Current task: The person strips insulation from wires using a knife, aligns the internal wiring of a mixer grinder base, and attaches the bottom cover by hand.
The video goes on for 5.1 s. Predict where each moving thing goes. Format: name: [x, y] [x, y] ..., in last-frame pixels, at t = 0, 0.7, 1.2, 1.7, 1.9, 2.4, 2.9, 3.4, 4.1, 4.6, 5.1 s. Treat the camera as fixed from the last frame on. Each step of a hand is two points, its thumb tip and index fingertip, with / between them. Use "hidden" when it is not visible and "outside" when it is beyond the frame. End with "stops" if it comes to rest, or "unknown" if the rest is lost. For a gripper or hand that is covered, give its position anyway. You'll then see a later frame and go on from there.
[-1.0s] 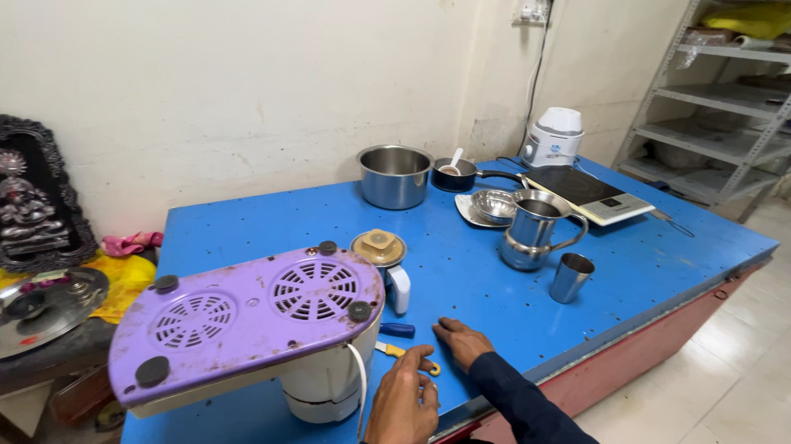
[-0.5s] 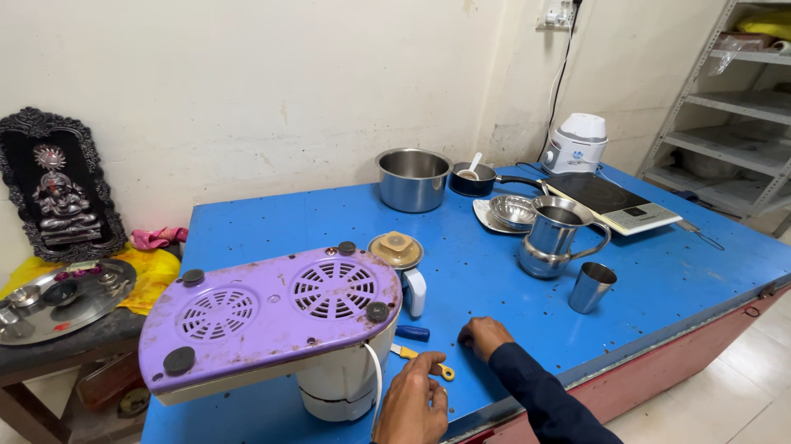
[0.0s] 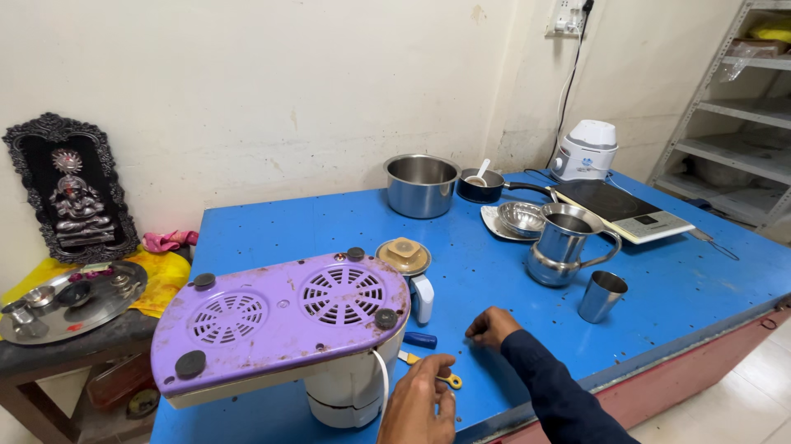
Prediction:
small metal screw: [468, 339] [249, 296] [231, 316] [248, 289] [260, 268] [296, 250] [300, 252] [291, 262] stops
left hand: [446, 395]/[450, 362] [340, 348]/[345, 327] [341, 352]/[344, 335] [282, 322]/[291, 308] [234, 281]/[243, 267] [283, 281]/[272, 273] [256, 287]/[269, 274] [229, 292]/[259, 269] stops
right hand: [477, 340]/[469, 331] [272, 296]/[255, 288] [261, 311]/[232, 306] [271, 295]/[248, 283] [278, 271]/[266, 254] [307, 254]/[300, 240] [312, 251]/[299, 240] [307, 259]/[295, 250] [328, 260]/[298, 253] [262, 300]/[248, 294] [260, 311]/[256, 303]

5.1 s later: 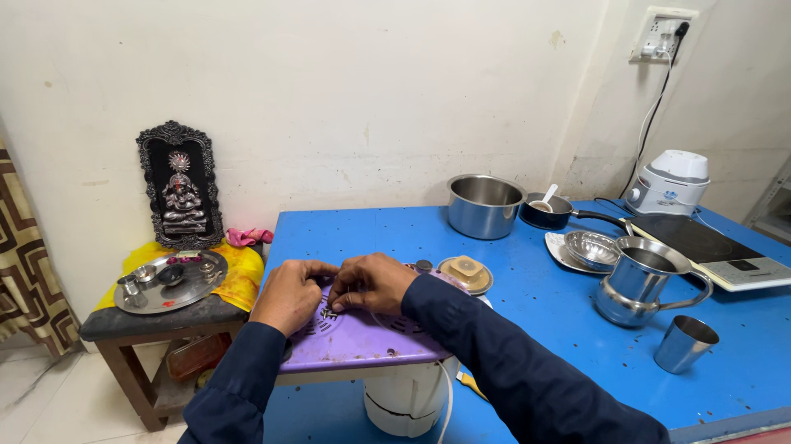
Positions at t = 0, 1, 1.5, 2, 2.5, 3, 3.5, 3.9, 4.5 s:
small metal screw: [330, 310] [437, 268] [439, 269] [437, 269] [437, 271] [439, 272] [437, 271] hidden hidden
left hand: [308, 286]/[332, 268] [325, 288]/[333, 274] [325, 288]/[333, 273] [325, 288]/[333, 274] [326, 289]/[334, 275] [326, 289]/[334, 274] [326, 288]/[334, 274] [311, 290]/[335, 271] [313, 285]/[332, 272]
right hand: [337, 310]/[333, 302] [441, 267]/[440, 262] [446, 269]/[440, 260] [442, 270]/[440, 266] [443, 270]/[440, 265] [444, 272]/[437, 265] [442, 271]/[442, 267] [399, 280]/[386, 273] [351, 287]/[352, 280]

